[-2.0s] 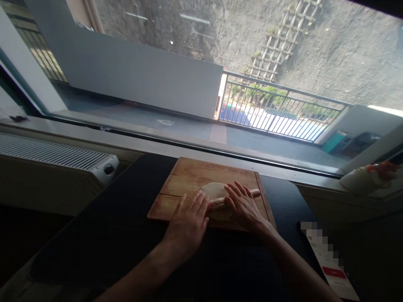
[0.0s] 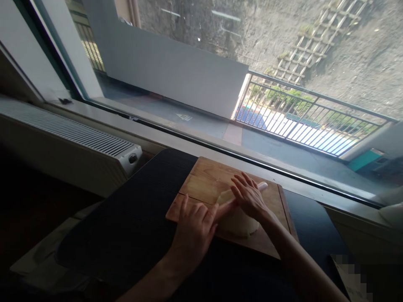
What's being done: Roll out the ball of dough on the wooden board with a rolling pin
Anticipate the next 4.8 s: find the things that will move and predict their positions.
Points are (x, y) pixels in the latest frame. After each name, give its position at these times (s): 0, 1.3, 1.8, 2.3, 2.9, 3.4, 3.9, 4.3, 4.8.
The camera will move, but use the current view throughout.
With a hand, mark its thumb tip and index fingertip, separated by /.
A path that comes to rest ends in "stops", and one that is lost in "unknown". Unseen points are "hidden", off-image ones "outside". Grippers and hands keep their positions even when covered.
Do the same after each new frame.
wooden rolling pin: (232, 205) (222, 191) (236, 203) (231, 206) (218, 203) (221, 201) (229, 212) (218, 199) (234, 190)
left hand: (215, 222)/(220, 206) (212, 207)/(212, 193) (223, 216)/(223, 203) (213, 228)/(217, 210) (205, 230)/(206, 213) (213, 242)/(213, 219) (223, 250)/(221, 223) (214, 245)/(217, 231) (205, 194)/(208, 186)
right hand: (233, 186)/(230, 179) (219, 167)/(219, 167) (248, 194)/(249, 184) (237, 196)/(234, 187) (214, 182)/(212, 178) (207, 189)/(206, 183) (231, 206)/(225, 196) (209, 193)/(204, 190) (228, 206)/(226, 186)

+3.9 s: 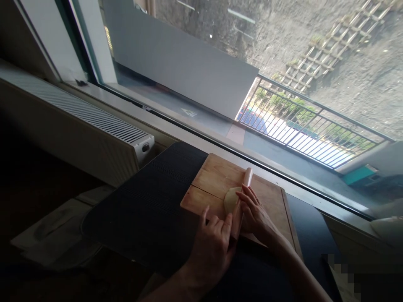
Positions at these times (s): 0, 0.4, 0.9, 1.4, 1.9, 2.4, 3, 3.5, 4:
wooden rolling pin: (240, 206) (230, 193) (245, 186) (258, 198) (252, 195) (241, 201) (242, 205) (245, 194) (241, 191)
left hand: (234, 238)/(233, 215) (228, 233)/(230, 221) (221, 186)/(223, 180) (263, 187)/(259, 188) (253, 189)/(250, 184) (242, 200)/(243, 193) (244, 209)/(243, 195) (249, 191)/(244, 182) (246, 184)/(241, 177)
right hand: (242, 201)/(235, 191) (222, 187)/(216, 183) (239, 201)/(237, 182) (267, 233)/(264, 210) (266, 218)/(265, 204) (262, 230)/(264, 211) (263, 233)/(266, 213) (266, 210)/(263, 201) (264, 195)/(262, 191)

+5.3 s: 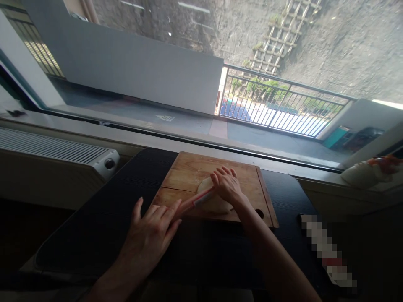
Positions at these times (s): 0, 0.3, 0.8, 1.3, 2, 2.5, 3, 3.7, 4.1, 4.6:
wooden rolling pin: (194, 201) (192, 207) (187, 202) (204, 210) (207, 213) (194, 201) (204, 210) (212, 212) (208, 210) (218, 214)
left hand: (178, 220)/(181, 201) (171, 231)/(179, 208) (168, 234)/(169, 211) (185, 240)/(190, 215) (190, 245)/(197, 215) (179, 231)/(178, 208) (190, 238)/(191, 212) (195, 243)/(198, 217) (199, 248)/(202, 220) (217, 267)/(225, 238)
right hand: (213, 176)/(213, 174) (213, 181)/(212, 177) (195, 164)/(197, 167) (221, 184)/(221, 175) (224, 180)/(227, 172) (194, 162)/(200, 158) (217, 170)/(217, 165) (234, 183)/(234, 175) (192, 166)/(195, 160) (216, 175)/(216, 167)

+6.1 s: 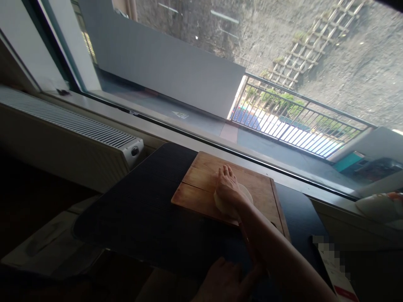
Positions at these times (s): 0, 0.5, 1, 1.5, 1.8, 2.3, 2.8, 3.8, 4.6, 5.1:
wooden rolling pin: (242, 222) (252, 215) (253, 210) (258, 201) (252, 207) (257, 207) (254, 204) (249, 210) (243, 197) (246, 202)
left hand: (250, 293)/(262, 267) (258, 199)/(257, 193) (235, 191)/(237, 181) (252, 182)/(247, 179) (235, 194)/(235, 182) (244, 188)/(241, 181) (242, 179)/(239, 178) (230, 207)/(229, 190) (228, 202)/(227, 189) (234, 230)/(252, 217)
right hand: (222, 181)/(222, 168) (259, 245)/(259, 219) (278, 243)/(273, 220) (279, 225)/(274, 209) (282, 236)/(274, 217) (282, 234)/(275, 216) (278, 227)/(274, 211) (277, 222)/(274, 209) (260, 190)/(254, 188) (256, 187)/(250, 181)

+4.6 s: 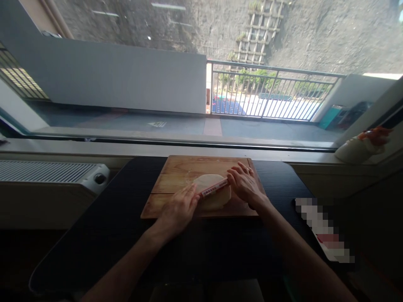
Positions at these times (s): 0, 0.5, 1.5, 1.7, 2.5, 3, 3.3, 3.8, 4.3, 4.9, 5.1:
wooden rolling pin: (215, 188) (217, 192) (206, 190) (208, 191) (214, 195) (214, 190) (216, 186) (211, 184) (210, 185) (207, 187) (206, 188)
left hand: (196, 199)/(197, 186) (205, 225)/(219, 207) (208, 239)/(222, 230) (212, 240)/(226, 233) (203, 220)/(214, 213) (222, 172)/(221, 177) (223, 172)/(220, 177) (220, 177)/(217, 179) (222, 179)/(219, 181) (224, 176)/(219, 179) (217, 179)/(213, 181)
right hand: (229, 176)/(227, 175) (227, 174)/(222, 170) (193, 174)/(192, 178) (198, 175)/(195, 178) (203, 176)/(204, 161) (220, 222)/(220, 202) (239, 209)/(233, 193) (236, 188)/(233, 186) (237, 185)/(234, 184) (237, 175)/(234, 178) (234, 174)/(232, 171)

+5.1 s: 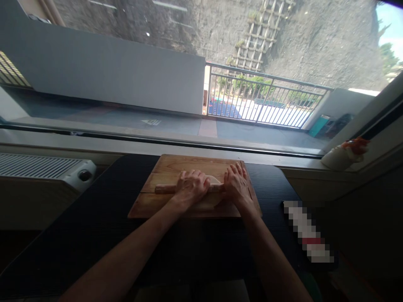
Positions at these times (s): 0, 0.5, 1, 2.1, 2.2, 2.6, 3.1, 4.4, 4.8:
wooden rolling pin: (199, 189) (198, 182) (197, 188) (193, 194) (193, 197) (188, 192) (194, 204) stops
left hand: (210, 180)/(206, 182) (206, 171)/(202, 176) (207, 181)/(201, 180) (181, 204)/(189, 189) (181, 206)/(191, 191) (180, 203)/(183, 187) (184, 219)/(192, 199) (190, 238)/(201, 219) (190, 245)/(203, 224)
right hand: (228, 175)/(226, 172) (220, 168)/(219, 172) (222, 180)/(220, 176) (214, 173)/(209, 172) (218, 180)/(213, 174) (194, 161)/(193, 163) (215, 177)/(210, 172) (198, 170)/(199, 164) (184, 168)/(183, 160)

